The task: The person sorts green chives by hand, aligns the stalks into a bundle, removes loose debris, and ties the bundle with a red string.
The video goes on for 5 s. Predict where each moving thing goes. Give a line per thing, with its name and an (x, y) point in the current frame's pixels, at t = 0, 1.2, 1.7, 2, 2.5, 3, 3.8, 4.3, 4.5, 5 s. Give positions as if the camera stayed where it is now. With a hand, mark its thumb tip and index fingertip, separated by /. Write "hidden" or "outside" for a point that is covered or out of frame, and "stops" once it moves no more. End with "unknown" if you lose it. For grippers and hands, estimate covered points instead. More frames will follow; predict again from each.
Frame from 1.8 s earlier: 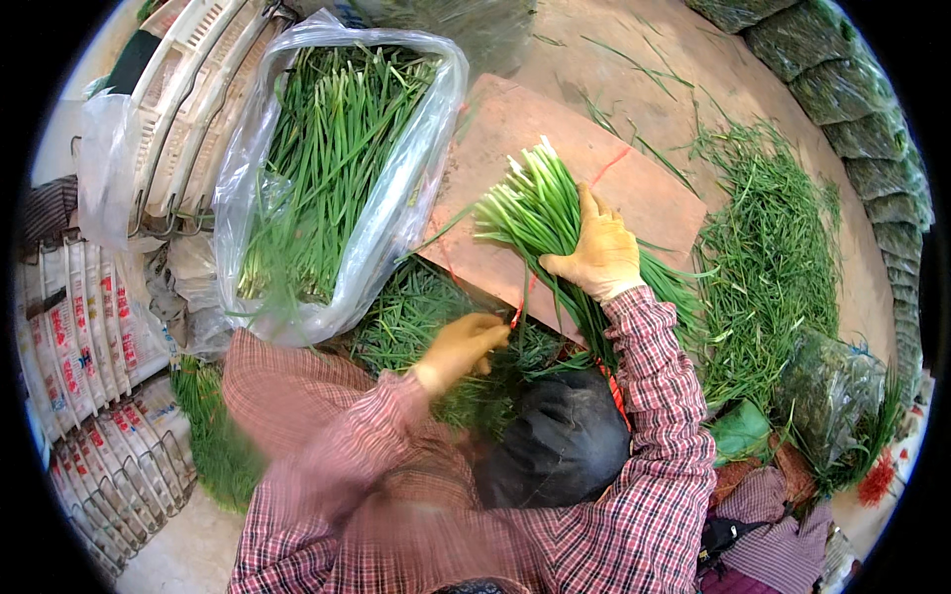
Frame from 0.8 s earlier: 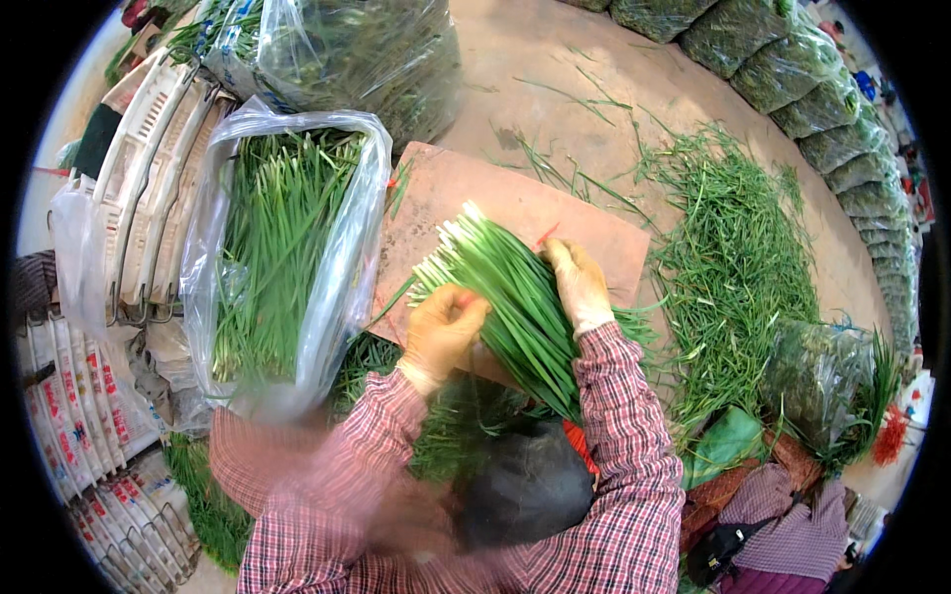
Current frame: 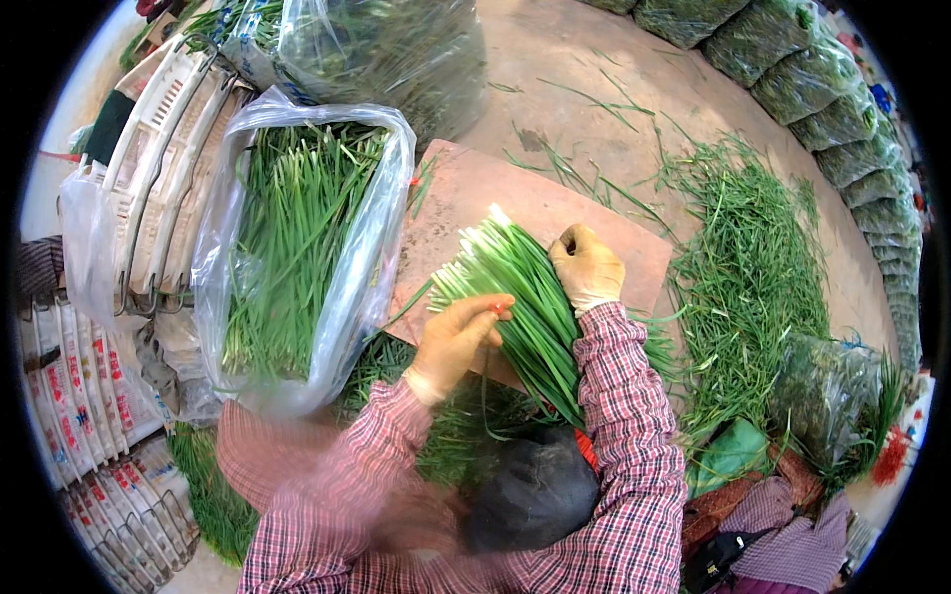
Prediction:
bundle of green chives: (532, 309) (532, 309) (532, 309) (532, 309) (528, 327) stops
red string tie: (502, 309) (508, 310) (497, 327) (525, 360) (519, 298) (524, 290) stops
left hand: (494, 314)/(505, 300) (499, 321)/(508, 308) (488, 331)/(494, 323) (511, 355)/(521, 349) (509, 303)/(504, 302) (525, 286)/(504, 290) stops
right hand: (557, 242)/(567, 244) (550, 245)/(558, 244) (550, 254)/(549, 246) (549, 248)/(548, 242) (532, 290)/(530, 278) (532, 299)/(531, 267) (539, 297)/(528, 275) stops

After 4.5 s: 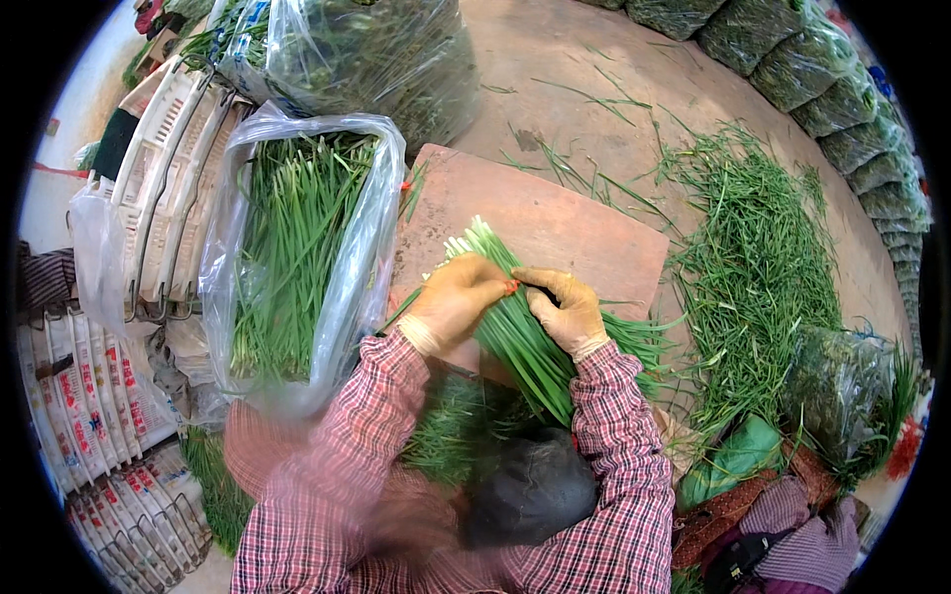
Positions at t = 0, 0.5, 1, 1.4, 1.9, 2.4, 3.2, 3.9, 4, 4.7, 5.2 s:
bundle of green chives: (526, 327) (526, 327) (526, 328) (524, 328) (530, 344) (566, 318) (595, 289) (587, 308) (585, 306) (583, 302) (599, 299)
red string tie: (513, 285) (514, 288) (510, 286) (513, 283) hidden hidden hidden (534, 330) (535, 325) (534, 326) (538, 345)
left hand: (504, 288)/(501, 287) (509, 286)/(500, 288) (509, 286)/(500, 290) (509, 283)/(497, 286) (493, 282)/(481, 280) (506, 257)/(507, 243) (498, 312)/(500, 259) (483, 332)/(483, 311) (481, 331)/(477, 317) (366, 460)/(356, 448) (537, 354)/(537, 263)
right hand: (532, 296)/(520, 273) (531, 293)/(520, 273) (524, 288)/(519, 269) (521, 288)/(515, 266) (507, 285)/(511, 272) (545, 239)/(542, 233) (518, 332)/(522, 319) (569, 354)/(567, 351) (564, 353)/(562, 350) (581, 333)/(578, 328) (568, 368)/(563, 358)

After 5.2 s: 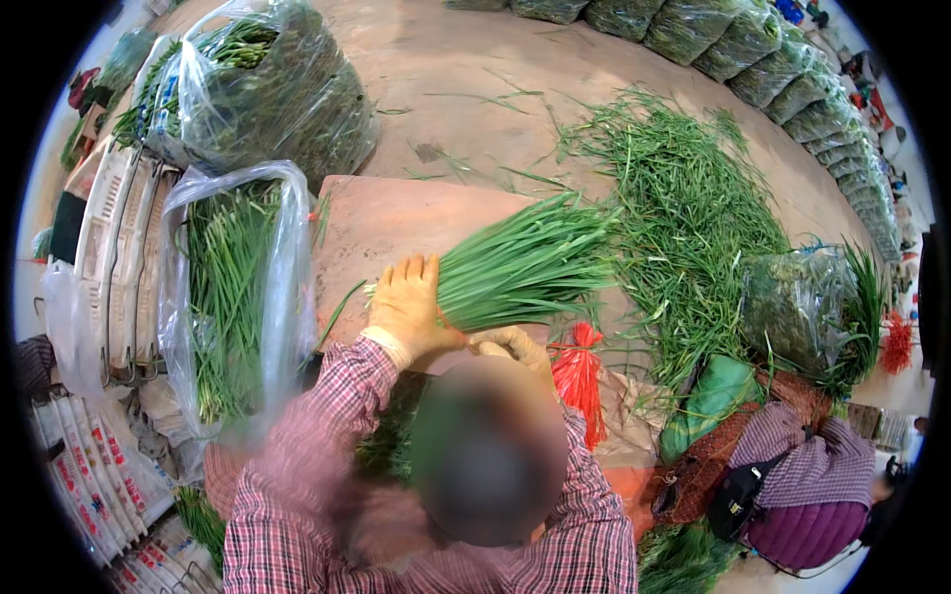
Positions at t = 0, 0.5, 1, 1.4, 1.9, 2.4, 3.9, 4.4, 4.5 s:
bundle of green chives: (498, 275) (497, 282) (497, 282) (483, 283) (452, 283) (423, 295) (435, 273) stops
red string tie: (454, 331) (463, 347) (448, 329) (435, 312) (396, 328) hidden (425, 318) stops
left hand: (456, 340)/(434, 256) (459, 338)/(438, 265) (457, 341)/(438, 268) (451, 326)/(447, 307) (449, 346)/(453, 320) (439, 334)/(431, 274) (443, 339)/(440, 311) (438, 328)/(441, 310) (443, 334)/(438, 307)
right hand: (485, 344)/(480, 337) (570, 281)/(578, 271) (603, 271)/(599, 275) (514, 354)/(503, 368) (456, 340)/(455, 308) (455, 326)/(448, 286) (459, 315)/(464, 333) (445, 351)/(457, 330) (447, 345)/(456, 322)

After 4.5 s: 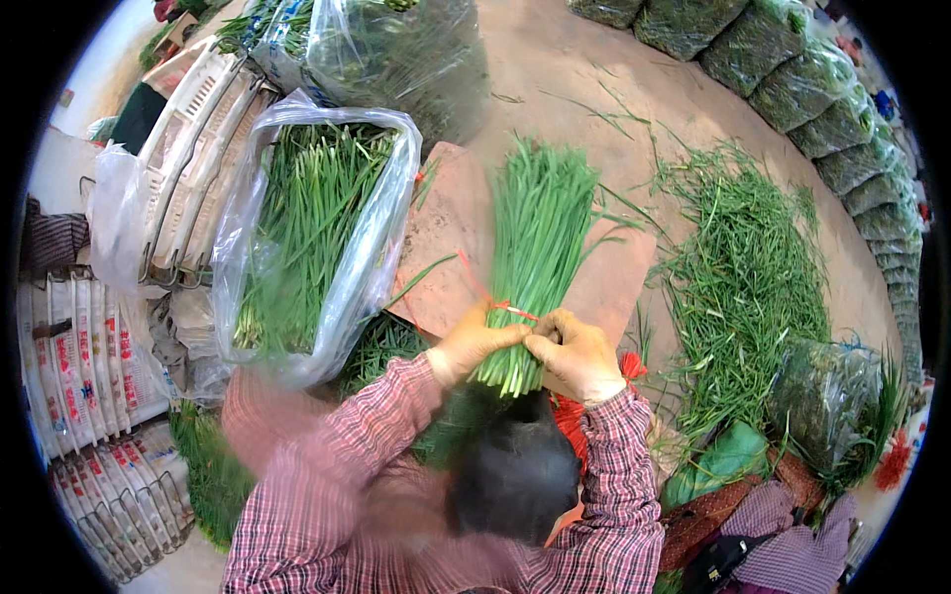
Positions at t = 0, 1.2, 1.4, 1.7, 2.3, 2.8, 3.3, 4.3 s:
bundle of green chives: (532, 264) (559, 274) (575, 275) (495, 307) (169, 512) (348, 567) (307, 513) (264, 539)
red string tie: (508, 309) hidden hidden (502, 322) (199, 479) (360, 563) (310, 493) hidden
red string tie: hidden hidden hidden hidden (388, 370) (407, 365) (424, 360) (436, 287)
left hand: (527, 328)/(523, 300) (496, 343)/(492, 266) (498, 329)/(498, 271) (506, 336)/(493, 286) (192, 496)/(188, 472) (337, 547)/(352, 542) (316, 501)/(325, 492) (281, 490)/(280, 484)
right hand: (527, 340)/(537, 319) (509, 329)/(494, 332) (492, 332)/(480, 333) (501, 343)/(492, 324) (373, 354)/(386, 338) (366, 379)/(372, 366) (409, 399)/(413, 383) (436, 322)/(459, 311)

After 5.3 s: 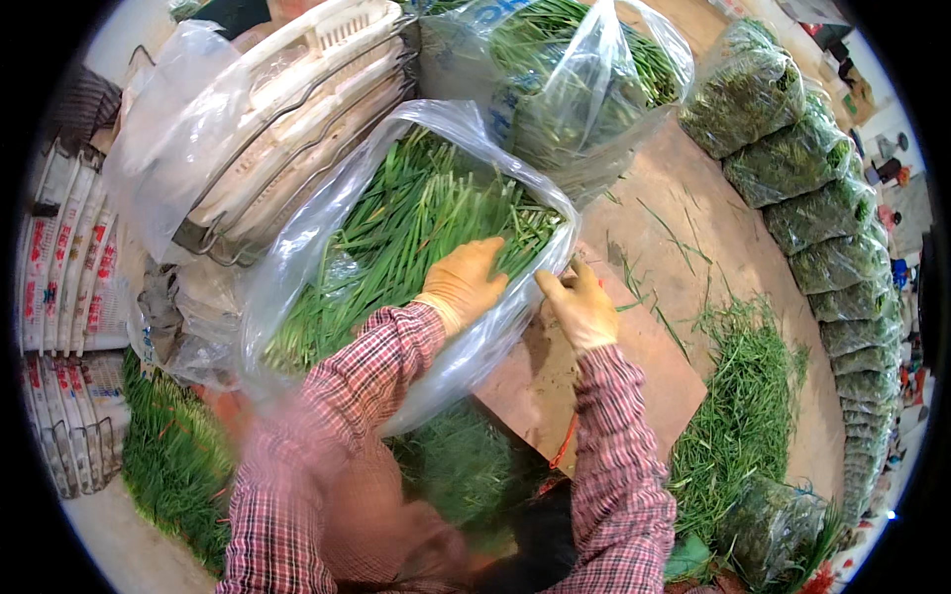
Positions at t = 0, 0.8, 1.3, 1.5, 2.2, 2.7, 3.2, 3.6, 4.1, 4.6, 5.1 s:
red string tie: (566, 438) (576, 394) (577, 390) (578, 392) (580, 384) stops
bunch of loose green chives: hidden (508, 252) (502, 249) (479, 258) (458, 247) (430, 285) (399, 296) (372, 302) (166, 277) (427, 500) (450, 487)
clear plastic crate liner bag: (409, 260) (422, 264) (434, 260) (431, 262) (407, 276) stops
left hand: (504, 278)/(493, 236) (521, 270)/(483, 235) (506, 264)/(480, 234) (486, 253)/(472, 225) (454, 280)/(444, 237) (378, 370)/(397, 245) (354, 306)/(393, 242) (377, 375)/(389, 237) outside (451, 490)/(457, 476) (473, 474)/(476, 449)
right hand: (552, 276)/(567, 276) (583, 286)/(578, 288) (603, 274)/(599, 278) (608, 273)/(605, 280) (502, 260)/(524, 206) (442, 347)/(455, 245) (404, 354)/(448, 232) (385, 349)/(410, 259) (217, 442)/(345, 109) (431, 494)/(437, 478) (474, 466)/(483, 446)

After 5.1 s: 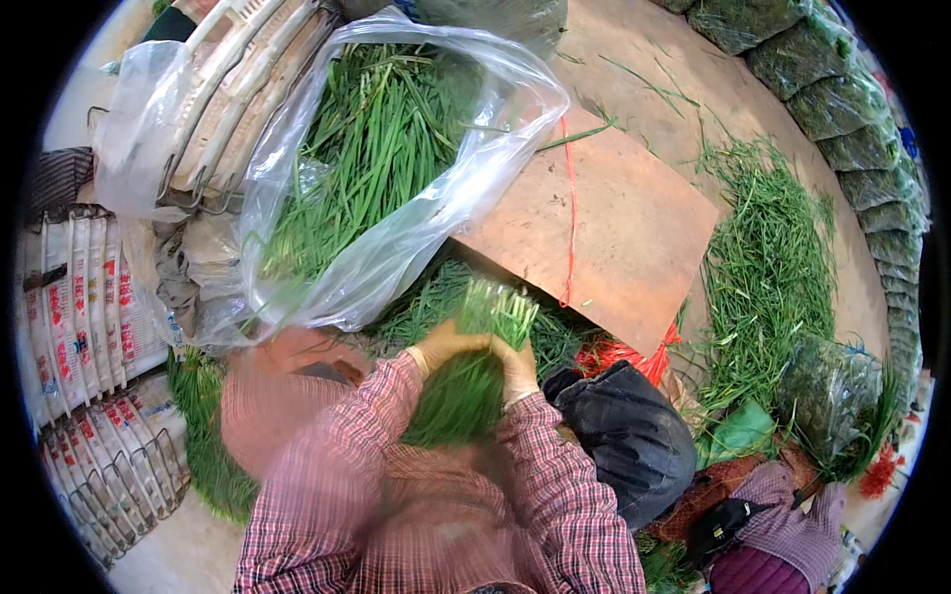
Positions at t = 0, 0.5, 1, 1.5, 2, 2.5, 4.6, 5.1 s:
bunch of loose green chives: (473, 364) (442, 356) (472, 364) (443, 379) (401, 412) (382, 459) (387, 486) (394, 505)
left hand: (489, 341)/(492, 320) (462, 375)/(466, 335) (469, 365)/(497, 367) (480, 414)/(501, 419) (407, 436)/(425, 430) (377, 533)/(399, 525) (388, 555)/(392, 519) (389, 560)/(394, 537)
right hand: (490, 335)/(500, 317) (443, 361)/(486, 300) (486, 423)/(496, 408) (471, 437)/(480, 428) (424, 428)/(411, 431) (435, 378)/(431, 350) (424, 454)/(425, 413) (414, 461)/(419, 438)

